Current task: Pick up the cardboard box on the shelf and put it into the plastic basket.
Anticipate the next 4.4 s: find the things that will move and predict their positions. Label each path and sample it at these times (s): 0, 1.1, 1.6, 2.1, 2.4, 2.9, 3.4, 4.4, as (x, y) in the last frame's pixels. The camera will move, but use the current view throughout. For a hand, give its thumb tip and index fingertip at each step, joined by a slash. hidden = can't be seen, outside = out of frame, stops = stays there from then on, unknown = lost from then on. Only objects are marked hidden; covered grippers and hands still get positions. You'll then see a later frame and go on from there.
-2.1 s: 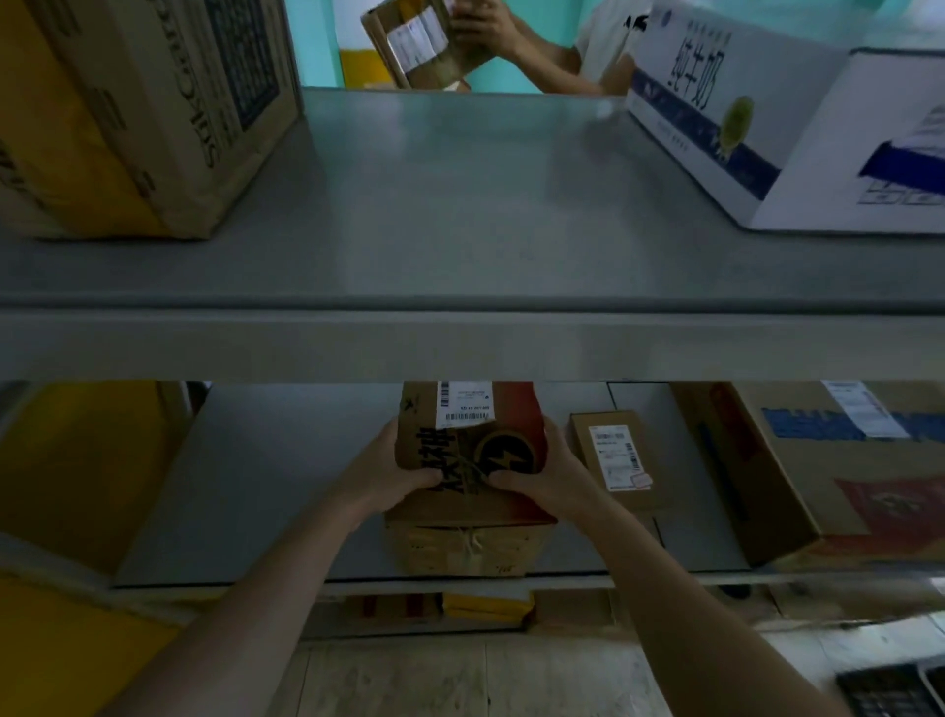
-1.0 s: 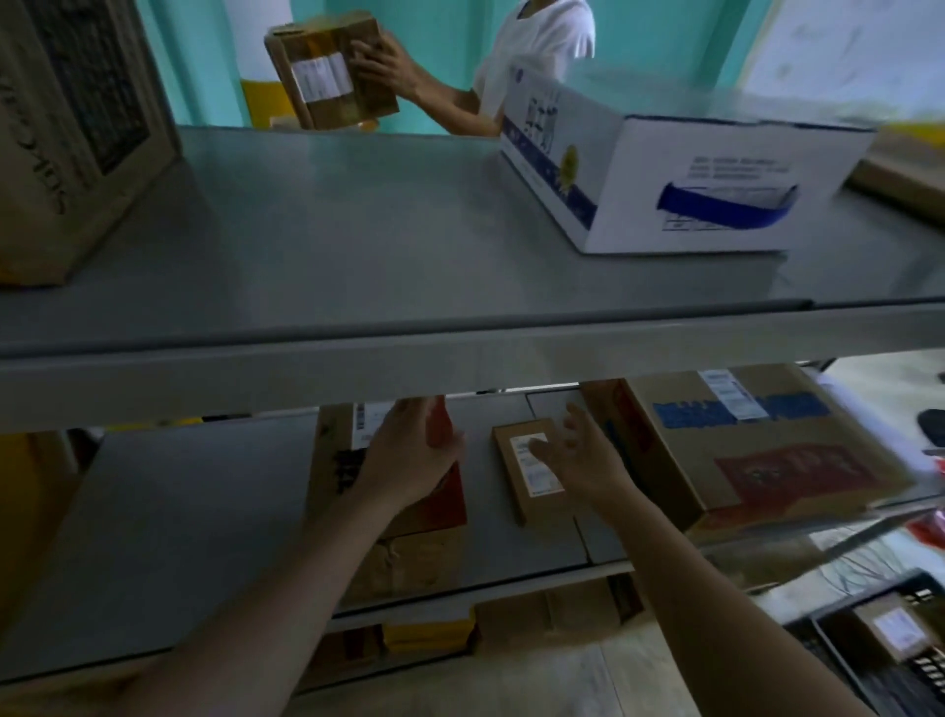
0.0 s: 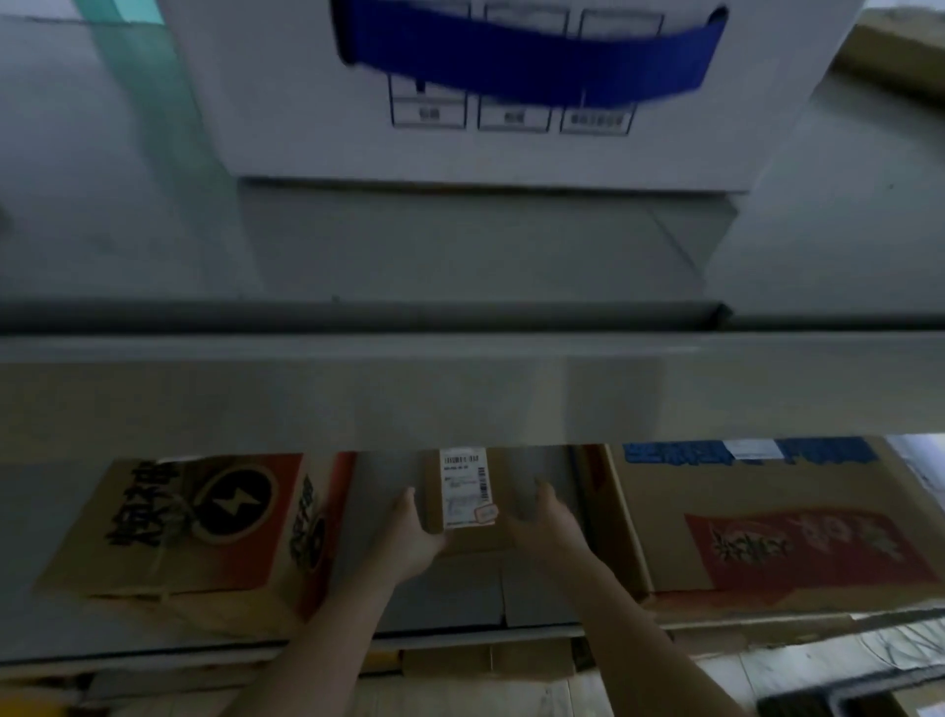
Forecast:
small brown cardboard box with white label: (468, 495) (470, 472) (464, 495) (466, 557) (462, 552) (510, 583) outside outside
left hand: (459, 528)/(423, 487) (460, 527)/(436, 458) (449, 613)/(401, 461) outside/(331, 568) outside/(320, 572) outside/(365, 606) unknown
right hand: (498, 511)/(538, 476) (473, 522)/(515, 447) (497, 609)/(544, 465) outside/(577, 565) outside/(572, 550) outside/(645, 596) outside unknown

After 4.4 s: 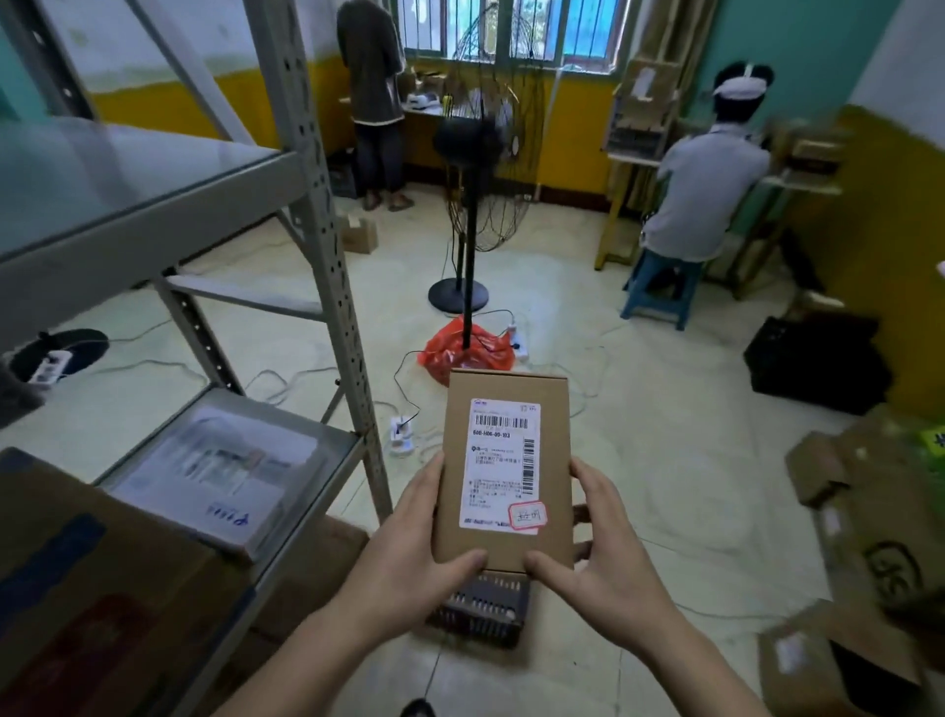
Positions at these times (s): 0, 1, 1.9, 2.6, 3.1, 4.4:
small brown cardboard box with white label: (503, 469) (490, 430) (473, 493) (469, 490) (469, 490) (465, 481)
left hand: (486, 549)/(445, 436) (482, 463)/(474, 420) (461, 521)/(455, 485) (452, 513)/(449, 486) (454, 512)/(451, 485) (436, 345)/(417, 324)
right hand: (529, 557)/(558, 458) (483, 464)/(506, 421) (471, 525)/(490, 490) (466, 519)/(483, 491) (468, 514)/(488, 488) (493, 349)/(501, 325)

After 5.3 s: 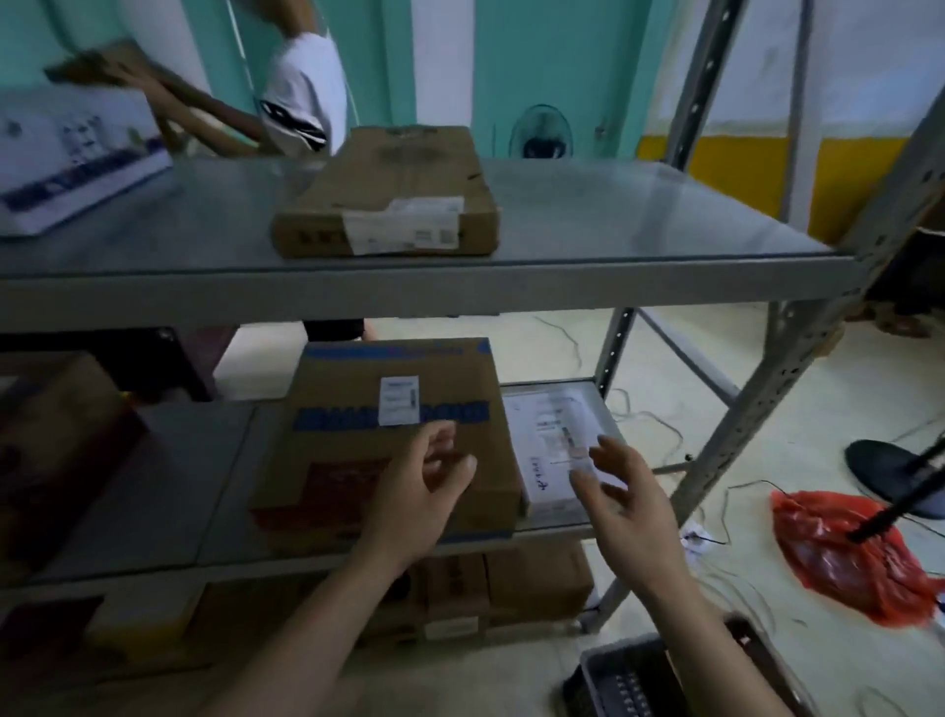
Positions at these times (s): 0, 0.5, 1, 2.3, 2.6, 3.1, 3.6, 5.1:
large cardboard box with blue lettering and red banner: (391, 429) (391, 429) (414, 449) (398, 463) (398, 467) (396, 465) (394, 464) (379, 456)
left hand: (470, 457)/(458, 424) (308, 456)/(300, 430) (316, 459)/(266, 437) (278, 491)/(239, 452) (267, 507)/(224, 454) (259, 512)/(217, 455) (259, 513)/(206, 444) (292, 472)/(254, 427)
right hand: (575, 471)/(598, 434) (444, 453)/(476, 432) (460, 462)/(503, 421) (442, 488)/(494, 422) (449, 514)/(503, 433) (446, 519)/(508, 440) (446, 520)/(509, 442) (438, 472)/(474, 422)

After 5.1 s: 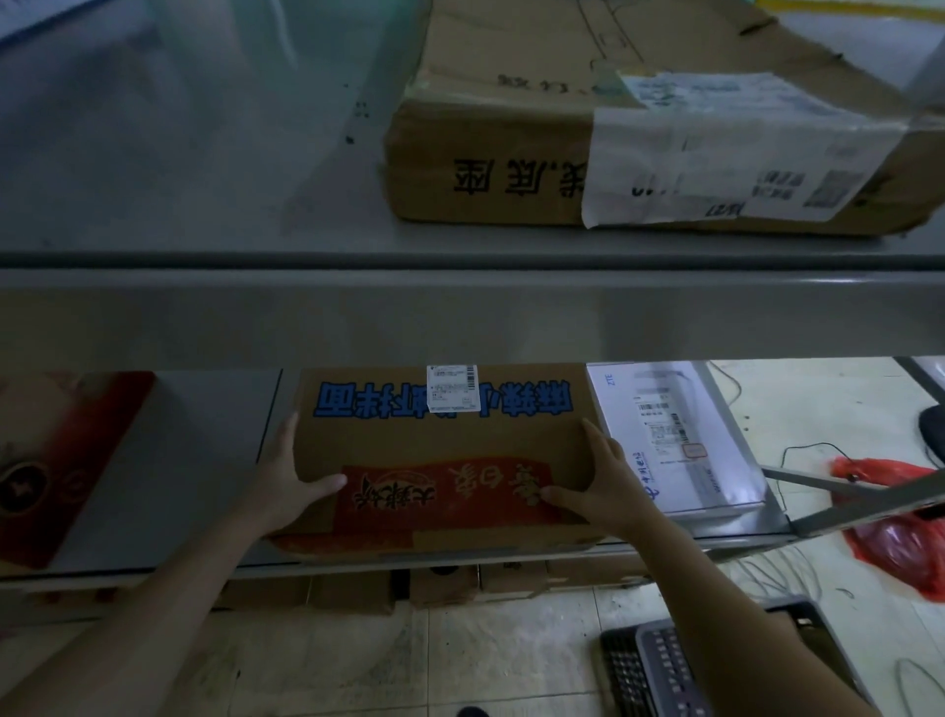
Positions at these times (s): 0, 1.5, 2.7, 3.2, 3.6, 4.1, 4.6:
white ZTE router box: (672, 441) (699, 439) (703, 428) (779, 444) (831, 494) (833, 517) (847, 525)
left hand: (349, 477)/(293, 408) (691, 494)/(649, 448) (703, 506)/(663, 430) (771, 569)/(737, 444) (803, 655)/(753, 487) (815, 701)/(740, 511) (821, 710)/(746, 520)
right hand: (541, 491)/(582, 418) (770, 488)/(798, 446) (746, 499)/(763, 458) (858, 562)/(875, 464) (927, 677)/outside outside outside

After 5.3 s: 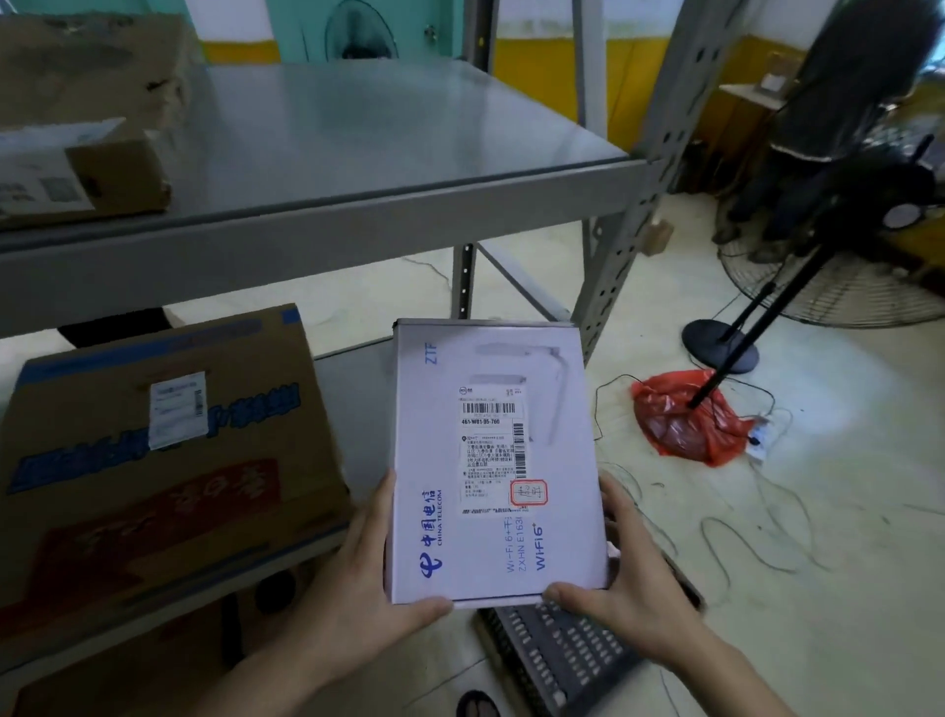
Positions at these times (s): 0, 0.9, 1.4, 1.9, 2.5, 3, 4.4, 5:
white ZTE router box: (495, 461) (727, 527) (658, 563) (582, 603) (564, 620) (558, 622) (548, 628) (550, 632)
left hand: (457, 600)/(395, 458) (686, 602)/(656, 517) (651, 630)/(615, 589) (574, 641)/(554, 637) (566, 653)/(529, 649) (563, 659)/(524, 653) (551, 659)/(514, 644) (548, 644)/(529, 645)
right hand: (548, 595)/(589, 472) (795, 629)/(806, 528) (730, 633)/(712, 550) (631, 648)/(619, 586) (610, 657)/(597, 600) (601, 658)/(590, 606) (582, 656)/(577, 625) (581, 639)/(581, 628)

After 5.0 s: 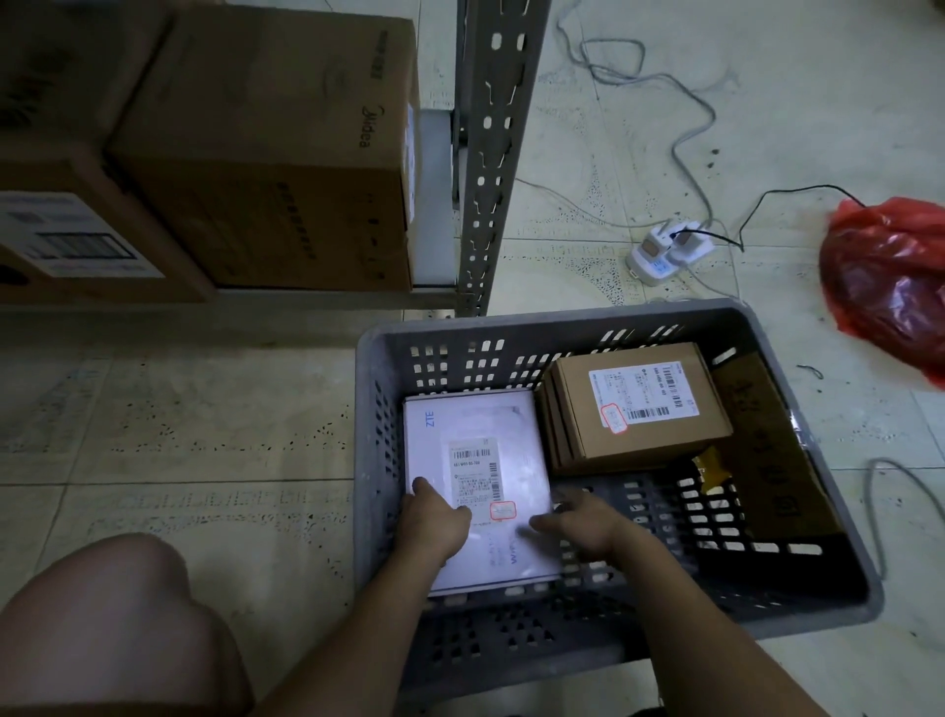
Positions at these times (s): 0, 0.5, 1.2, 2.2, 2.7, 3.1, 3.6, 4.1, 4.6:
white ZTE router box: (478, 488) (462, 474) (462, 474) (462, 474) hidden hidden hidden hidden hidden
left hand: (463, 504)/(430, 490) (513, 431)/(463, 388) unknown
right hand: (529, 526)/(542, 510) (606, 447)/(615, 442) unknown

